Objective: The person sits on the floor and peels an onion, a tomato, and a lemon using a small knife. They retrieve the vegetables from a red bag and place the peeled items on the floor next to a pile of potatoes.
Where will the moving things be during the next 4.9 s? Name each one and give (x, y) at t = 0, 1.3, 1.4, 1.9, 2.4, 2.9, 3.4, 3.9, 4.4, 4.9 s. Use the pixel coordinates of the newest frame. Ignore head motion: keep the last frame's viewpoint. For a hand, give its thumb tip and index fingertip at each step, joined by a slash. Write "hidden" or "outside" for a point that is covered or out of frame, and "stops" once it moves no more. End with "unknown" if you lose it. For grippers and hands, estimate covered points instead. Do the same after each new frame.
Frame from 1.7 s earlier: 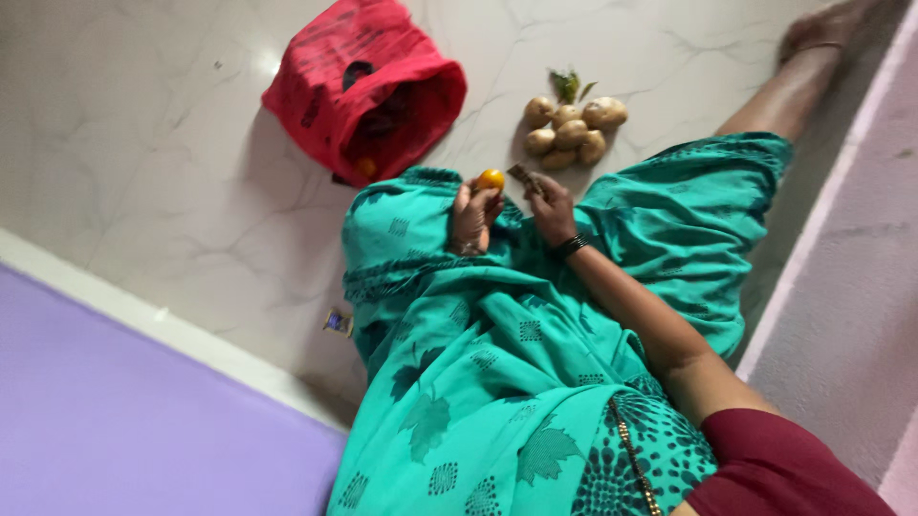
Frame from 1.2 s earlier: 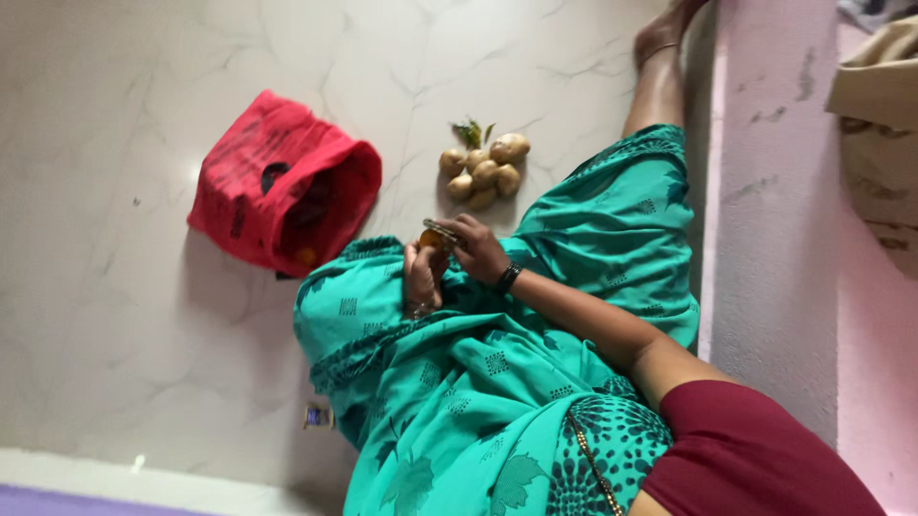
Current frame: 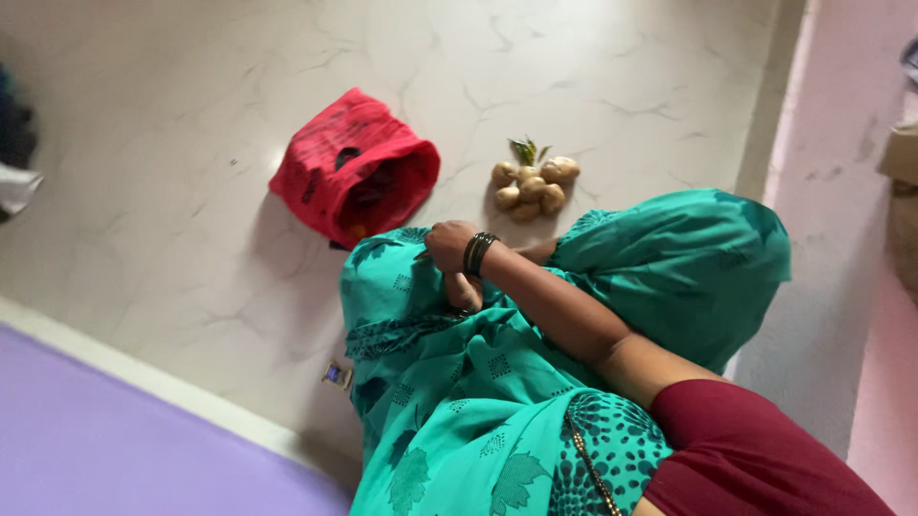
yellow-orange tomato: hidden (428, 180) (433, 179) (431, 179) (426, 175) (426, 172) (426, 169) (438, 179) (434, 162) (415, 147)
folded checked cloth: (425, 255) (463, 158) (462, 164) (449, 164) (444, 165) (430, 165) (450, 160) (451, 168) (462, 155) (435, 146)
left hand: (472, 255)/(474, 251) (453, 186)/(441, 169) (455, 186)/(446, 172) (451, 187)/(445, 171) (455, 176)/(451, 160) (444, 173)/(448, 159) (446, 172)/(451, 160) (462, 187)/(459, 167) (456, 181)/(446, 164) (446, 165)/(438, 148)
right hand: (443, 258)/(444, 255) (470, 164)/(459, 165) (467, 168)/(459, 166) (455, 169)/(446, 159) (447, 171)/(436, 154) (439, 174)/(424, 159) (451, 169)/(445, 153) (452, 171)/(443, 160) (463, 163)/(462, 171) (445, 151)/(430, 131)

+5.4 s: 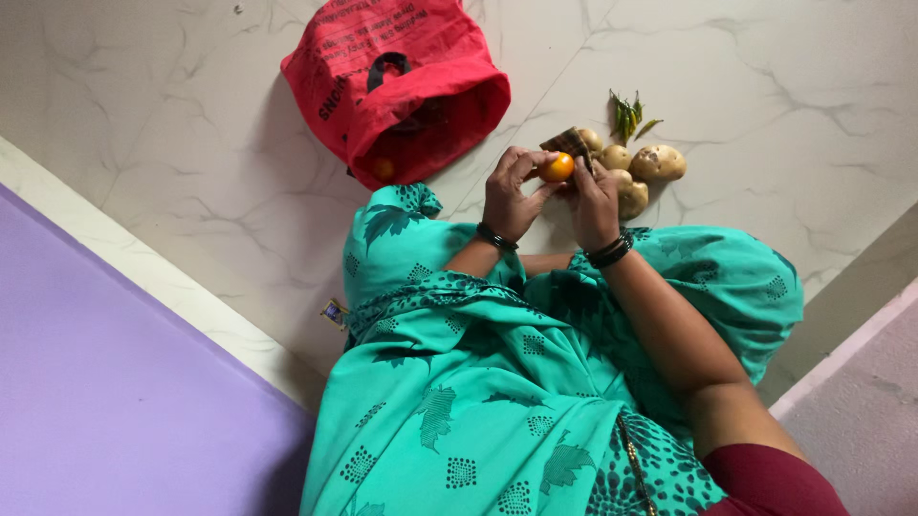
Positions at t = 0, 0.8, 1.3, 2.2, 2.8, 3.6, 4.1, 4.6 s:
yellow-orange tomato: (556, 166) (556, 113) (552, 108) (548, 117) stops
red-orange tomato: (383, 168) (383, 168) (383, 168) (449, 145) (512, 123) (574, 153) (562, 150) (565, 149)
folded checked cloth: (569, 146) (702, 104) (688, 98) (632, 115) (615, 132) (596, 132) stops
left hand: (560, 183)/(553, 154) (563, 109)/(554, 102) (546, 103)/(542, 94) (411, 131)/(399, 129) (524, 131)/(525, 109) (580, 162)/(580, 129) (575, 159)/(574, 137) (575, 163)/(581, 130)
right hand: (580, 160)/(560, 160) (721, 115)/(703, 111) (708, 108)/(690, 101) (649, 115)/(631, 117) (626, 143)/(619, 119) (602, 145)/(601, 126) (590, 152)/(596, 134) (596, 149)/(599, 140)

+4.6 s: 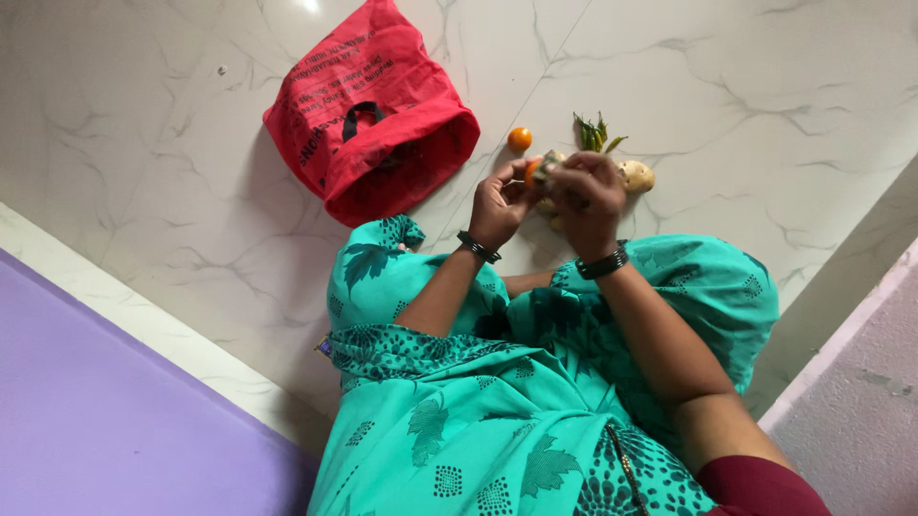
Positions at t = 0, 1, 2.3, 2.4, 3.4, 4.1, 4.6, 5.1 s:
red-orange tomato: (535, 173) (549, 182) (541, 195) (535, 198) (541, 189) (554, 201) (545, 195) (560, 196)
folded checked cloth: (549, 168) (571, 174) (558, 187) (556, 198) (561, 187) (560, 182) (568, 191) (577, 176)
left hand: (539, 193)/(540, 160) (546, 197)/(546, 160) (539, 202)/(539, 184) (539, 200)/(538, 188) (544, 193)/(537, 177) (559, 205)/(542, 188) stops
right hand: (551, 182)/(553, 175) (571, 171)/(564, 163) (558, 196)/(565, 185) (549, 205)/(560, 190) (560, 195)/(563, 177) (558, 198)/(556, 177) (563, 201)/(566, 189) (583, 183)/(578, 181)

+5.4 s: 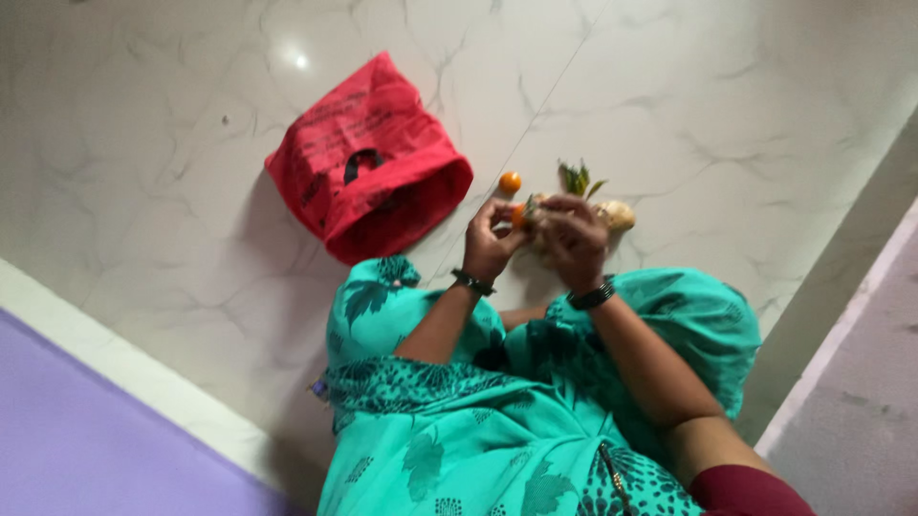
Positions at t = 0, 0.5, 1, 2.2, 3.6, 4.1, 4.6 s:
red-orange tomato: (521, 216) (520, 218) (540, 228) (536, 228) (537, 218) (525, 218) (534, 218)
folded checked cloth: (538, 212) (535, 217) (572, 217) (548, 207) (545, 197) (530, 208) (534, 202)
right hand: (543, 225)/(542, 215) (543, 227)/(539, 217) (558, 209)/(551, 212) (550, 209)/(548, 205) (557, 206)/(543, 201) (540, 220)/(534, 209) (544, 217)/(542, 203)

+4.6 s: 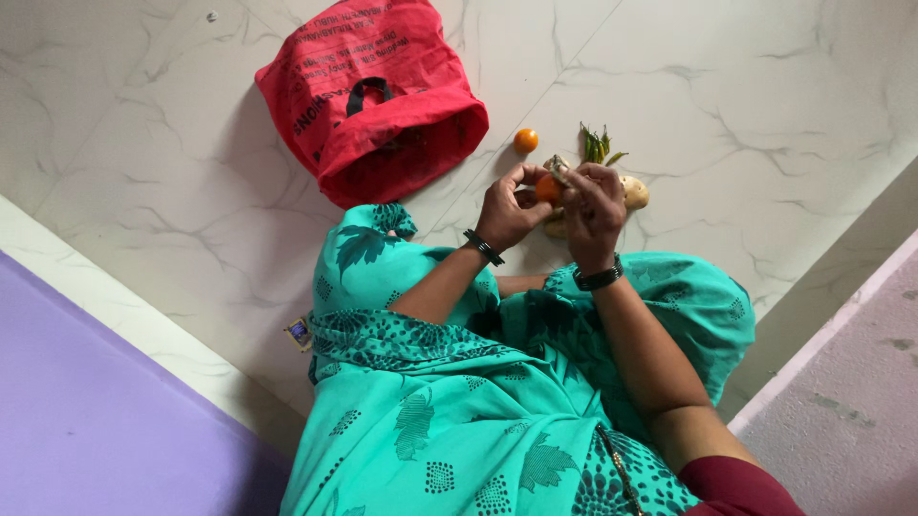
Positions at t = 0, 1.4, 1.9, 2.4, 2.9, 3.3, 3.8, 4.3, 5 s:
red-orange tomato: (549, 189) (543, 178) (547, 183) (550, 180) (557, 186) (560, 180) (546, 183) (535, 168) (506, 133)
folded checked cloth: (559, 171) (556, 174) (564, 181) (571, 182) (583, 177) (588, 175) (567, 192) (565, 188) (604, 160)
left hand: (547, 206)/(547, 179) (550, 194)/(543, 172) (534, 189)/(548, 166) (544, 186)/(548, 160) (552, 200)/(560, 163) (548, 189)/(560, 158) (538, 178)/(555, 163) (539, 180)/(533, 151) (502, 139)/(507, 115)
right hand: (567, 189)/(567, 173) (567, 197)/(561, 182) (561, 190)/(563, 171) (566, 191)/(571, 170) (580, 182)/(576, 168) (582, 181)/(577, 174) (565, 195)/(566, 178) (559, 189)/(565, 188) (603, 159)/(605, 158)

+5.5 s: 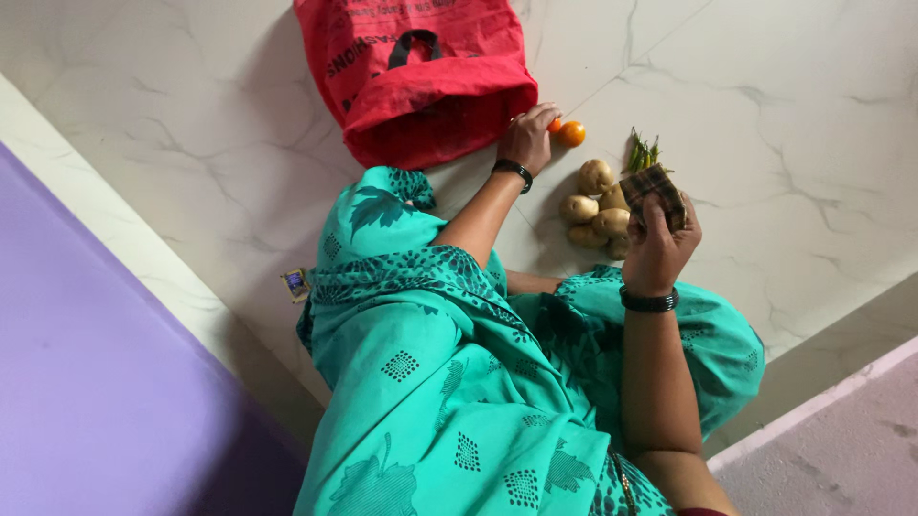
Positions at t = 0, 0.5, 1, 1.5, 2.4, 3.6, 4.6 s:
folded checked cloth: (653, 195) (650, 198) (640, 196) (637, 194) (736, 212) (618, 253) (608, 244)
red cloth bag: (417, 69) (421, 68) (418, 72) (418, 65) (425, 55) (474, 123) (474, 123)
left hand: (543, 127)/(560, 110) (427, 73)/(436, 72) (388, 70)/(387, 66) (370, 58)/(371, 54) (409, 104)/(398, 119) (512, 252)/(516, 246) (565, 214)/(571, 197)
right hand: (653, 196)/(657, 197) (649, 197)/(651, 200) (640, 196)/(642, 197) (636, 192)/(638, 194) (746, 214)/(749, 202) (617, 264)/(618, 249) (600, 244)/(605, 232)

